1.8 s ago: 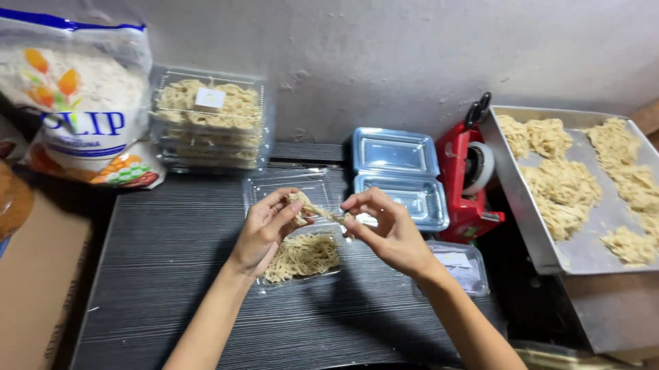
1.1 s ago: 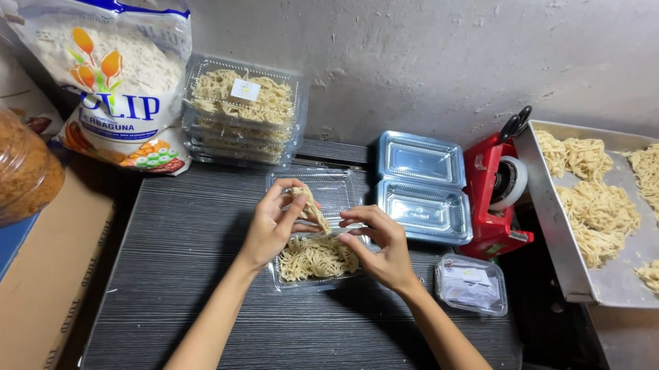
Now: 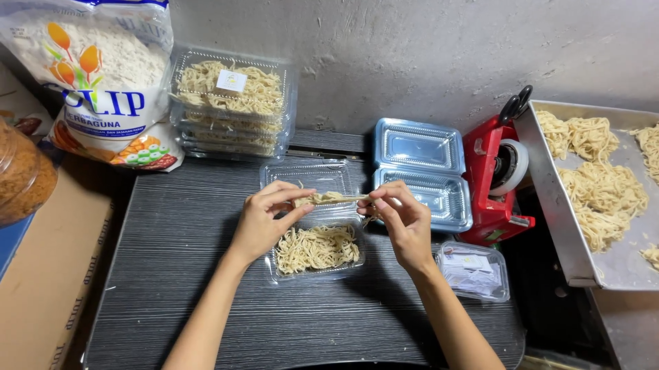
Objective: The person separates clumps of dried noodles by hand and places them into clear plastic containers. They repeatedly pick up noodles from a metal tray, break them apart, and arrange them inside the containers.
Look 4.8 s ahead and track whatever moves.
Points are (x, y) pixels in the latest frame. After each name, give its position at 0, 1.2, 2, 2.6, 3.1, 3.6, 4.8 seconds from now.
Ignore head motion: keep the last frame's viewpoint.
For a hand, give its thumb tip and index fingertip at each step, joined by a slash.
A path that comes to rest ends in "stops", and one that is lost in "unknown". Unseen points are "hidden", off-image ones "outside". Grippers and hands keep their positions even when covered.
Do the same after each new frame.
small clump of pale noodles: (325, 198) (312, 208) (310, 217) (300, 212) (306, 222) (285, 207) (307, 234)
left hand: (309, 208)/(311, 191) (314, 209)/(312, 200) (336, 227)/(337, 205) (325, 215)/(321, 200) (334, 224)/(330, 210) (307, 200)/(301, 193) (308, 220)/(305, 208)
right hand: (378, 198)/(369, 196) (339, 218)/(337, 216) (345, 219)/(340, 210) (343, 221)/(342, 203) (340, 220)/(338, 210) (351, 219)/(344, 215) (315, 250)/(312, 225)

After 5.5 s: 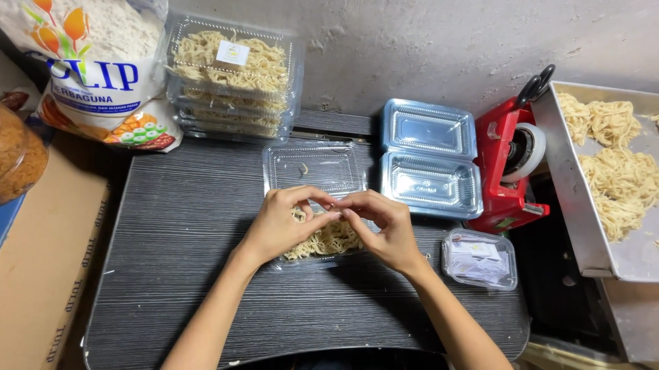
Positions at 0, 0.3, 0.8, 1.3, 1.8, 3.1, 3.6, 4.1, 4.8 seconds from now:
small clump of pale noodles: (302, 214) (301, 211) (279, 194) (309, 217) (300, 213) (312, 205) (295, 201) (296, 190) (243, 175)
left hand: (336, 215)/(337, 202) (322, 198)/(328, 193) (275, 170)/(283, 169) (330, 205)/(334, 203) (336, 213)/(339, 203) (331, 213)/(332, 199) (324, 198)/(323, 185) (314, 198)/(309, 169) (226, 179)/(225, 151)
right hand: (343, 213)/(338, 204) (343, 212)/(338, 203) (345, 219)/(337, 217) (335, 221)/(332, 210) (356, 202)/(353, 198) (359, 197)/(354, 192) (335, 220)/(335, 201) (355, 201)/(347, 205) (346, 232)/(363, 242)

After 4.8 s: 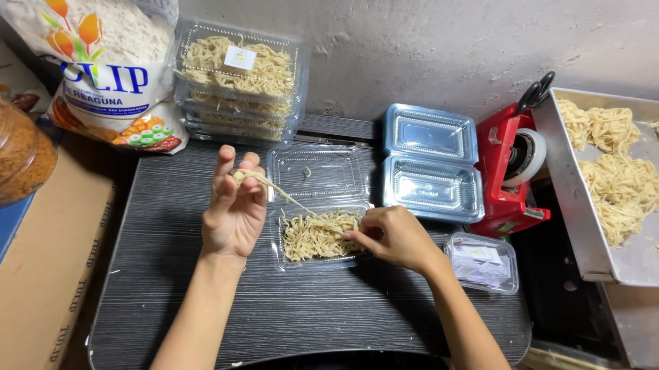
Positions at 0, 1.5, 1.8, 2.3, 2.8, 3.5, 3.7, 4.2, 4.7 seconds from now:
small clump of pale noodles: (248, 178) (323, 203) (328, 211) (328, 218) (314, 216) (293, 185) (300, 186) (322, 210) (321, 203)
left hand: (232, 182)/(230, 154) (328, 211)/(316, 198) (326, 223)/(319, 207) (327, 222)/(329, 212) (323, 226)/(327, 211) (301, 193)/(299, 168) (308, 197)/(297, 176) (326, 221)/(308, 208) (329, 215)/(326, 197)
right hand: (348, 235)/(365, 245) (330, 229)/(334, 192) (341, 214)/(341, 204) (348, 209)/(343, 205) (364, 198)/(356, 194) (335, 226)/(332, 224) (334, 234)/(326, 209) (334, 224)/(337, 227) (339, 216)/(338, 220)

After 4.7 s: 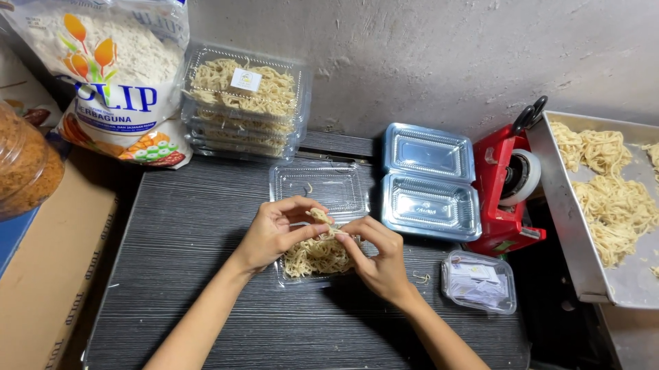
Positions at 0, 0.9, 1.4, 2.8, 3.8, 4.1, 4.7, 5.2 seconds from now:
small clump of pale noodles: (321, 219) (305, 207) (314, 214) (335, 230) (311, 215) (315, 223) (328, 224) (331, 227)
left hand: (328, 231)/(326, 213) (309, 216)/(314, 197) (320, 230)/(318, 200) (322, 238)/(332, 225) (317, 217)/(316, 199) (324, 227)/(325, 210) (335, 243)/(337, 213) (331, 239)/(334, 205)
right hand: (338, 232)/(337, 236) (340, 232)/(341, 222) (333, 239)/(332, 232) (373, 220)/(367, 217) (333, 241)/(330, 222) (338, 241)/(329, 228) (338, 235)/(337, 230) (336, 233)/(333, 231)

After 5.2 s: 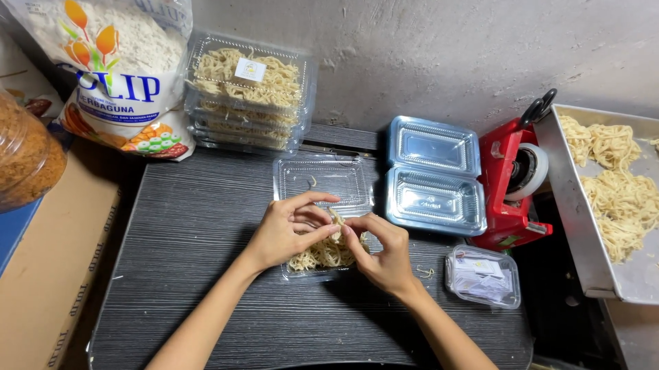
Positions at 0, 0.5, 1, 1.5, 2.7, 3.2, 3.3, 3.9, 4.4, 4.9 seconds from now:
small clump of pale noodles: (336, 221) (310, 199) (285, 182) (333, 220) (342, 223) (343, 225) (343, 225) (321, 207) (338, 223) (327, 245)
left hand: (336, 233)/(339, 199) (306, 195)/(312, 181) (274, 170)/(272, 159) (331, 220)/(332, 200) (341, 232)/(343, 215) (339, 238)/(344, 219) (338, 234)/(342, 222) (318, 202)/(321, 197) (333, 224)/(337, 211) (313, 231)/(320, 231)
right hand: (341, 227)/(338, 226) (362, 218)/(358, 219) (341, 241)/(343, 242) (341, 231)/(338, 214) (351, 223)/(343, 217) (353, 220)/(344, 216) (352, 222)/(343, 219) (341, 231)/(336, 227) (346, 227)/(345, 222) (346, 233)/(338, 226)

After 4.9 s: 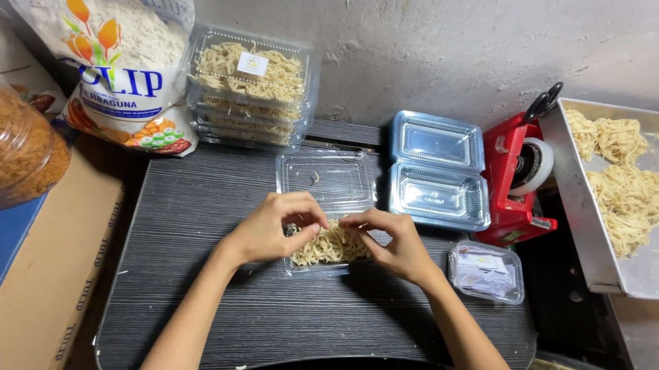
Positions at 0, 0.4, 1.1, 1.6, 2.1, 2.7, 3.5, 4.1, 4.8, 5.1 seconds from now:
larger clump of pale noodles: (628, 235) (628, 235) (628, 235) (628, 235) (628, 235) (628, 237) outside (357, 175) (327, 176) (327, 174)
left hand: (316, 226)/(323, 226) (324, 261)/(322, 234) (328, 241)/(319, 228) (333, 231)/(320, 235) (333, 242)/(331, 237) (400, 252)/(395, 248) (500, 258)/(504, 251) (351, 178)/(346, 164) (322, 182)/(303, 178) (326, 171)/(301, 173)
right hand: (349, 228)/(341, 221) (342, 257)/(345, 233) (351, 227)/(352, 218) (349, 227)/(352, 223) (456, 226)/(456, 227) (616, 250)/(632, 228) outside (365, 179)/(368, 158) (334, 171)/(338, 154) (332, 188)/(341, 184)

